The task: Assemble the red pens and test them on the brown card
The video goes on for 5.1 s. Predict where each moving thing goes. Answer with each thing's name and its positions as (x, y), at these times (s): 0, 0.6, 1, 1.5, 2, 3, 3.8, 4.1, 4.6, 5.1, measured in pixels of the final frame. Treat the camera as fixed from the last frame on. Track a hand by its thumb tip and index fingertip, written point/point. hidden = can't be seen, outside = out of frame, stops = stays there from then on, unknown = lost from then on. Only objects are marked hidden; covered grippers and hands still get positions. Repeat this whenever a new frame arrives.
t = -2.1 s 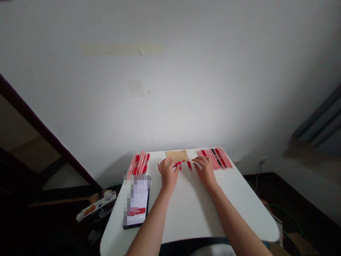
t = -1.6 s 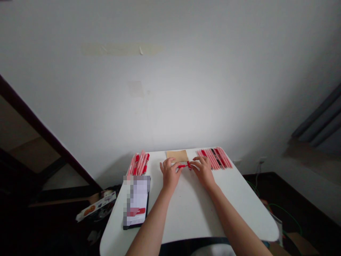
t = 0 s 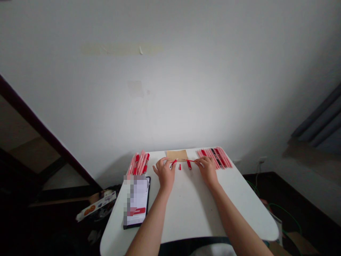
left hand: (175, 164)/(173, 163) (170, 167)/(169, 167) (170, 168)/(169, 167) (177, 167)/(176, 163) (178, 167)/(179, 165) (175, 168)/(174, 168) (175, 168)/(174, 167) (180, 168)/(178, 163) (180, 168)/(181, 167) (178, 167)/(179, 167)

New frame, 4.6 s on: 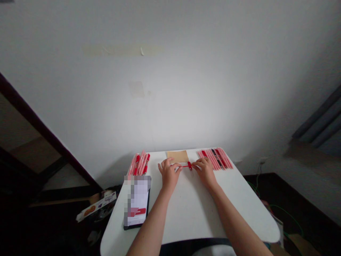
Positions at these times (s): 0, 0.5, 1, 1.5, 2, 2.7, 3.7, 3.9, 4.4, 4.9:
thin red pen refill: (184, 166) (183, 165) (176, 163) stops
left hand: (181, 169)/(181, 167) (178, 168)/(179, 167) (174, 168)/(175, 168) (177, 171)/(176, 171) (177, 169)/(176, 170) (167, 167)/(168, 163) (167, 167)/(168, 163) (168, 167)/(168, 163) (177, 167)/(177, 165) (180, 169)/(181, 169)
right hand: (193, 164)/(191, 165) (195, 163)/(193, 162) (196, 163)/(194, 161) (196, 163)/(194, 162) (197, 163)/(194, 162) (196, 169)/(189, 160) (188, 169)/(183, 167) (187, 169)/(183, 168) (187, 170)/(184, 169) (186, 171)/(184, 170)

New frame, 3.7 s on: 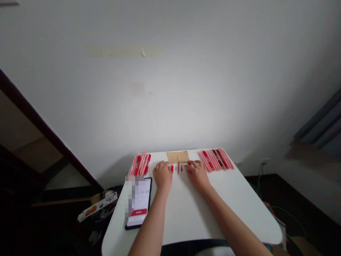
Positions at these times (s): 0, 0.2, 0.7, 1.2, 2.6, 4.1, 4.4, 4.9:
left hand: (168, 167)/(169, 164) (168, 167)/(169, 163) (178, 167)/(178, 166) (181, 170)/(181, 170) (182, 169)/(183, 169) stops

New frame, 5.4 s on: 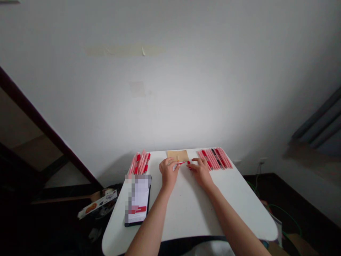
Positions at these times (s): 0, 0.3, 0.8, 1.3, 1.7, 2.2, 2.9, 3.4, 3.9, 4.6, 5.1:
right hand: (193, 167)/(187, 166) (192, 167)/(187, 167) (191, 169)/(187, 169) (192, 166)/(188, 166) (195, 163)/(192, 162) (192, 164)/(189, 163) (191, 165)/(188, 164) (193, 163)/(189, 161) (194, 163)/(192, 161) (191, 165)/(188, 164) (191, 168)/(186, 168)

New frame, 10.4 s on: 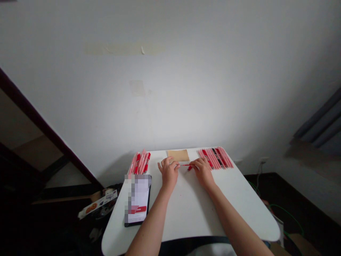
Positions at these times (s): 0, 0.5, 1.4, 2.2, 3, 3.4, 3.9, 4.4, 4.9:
left hand: (178, 166)/(179, 166) (181, 168)/(182, 167) (180, 166)/(181, 166) (175, 165)/(176, 164) (175, 166)/(175, 165) (170, 167)/(173, 165) (174, 168)/(172, 167) (177, 170)/(175, 170) (175, 165)/(177, 163)

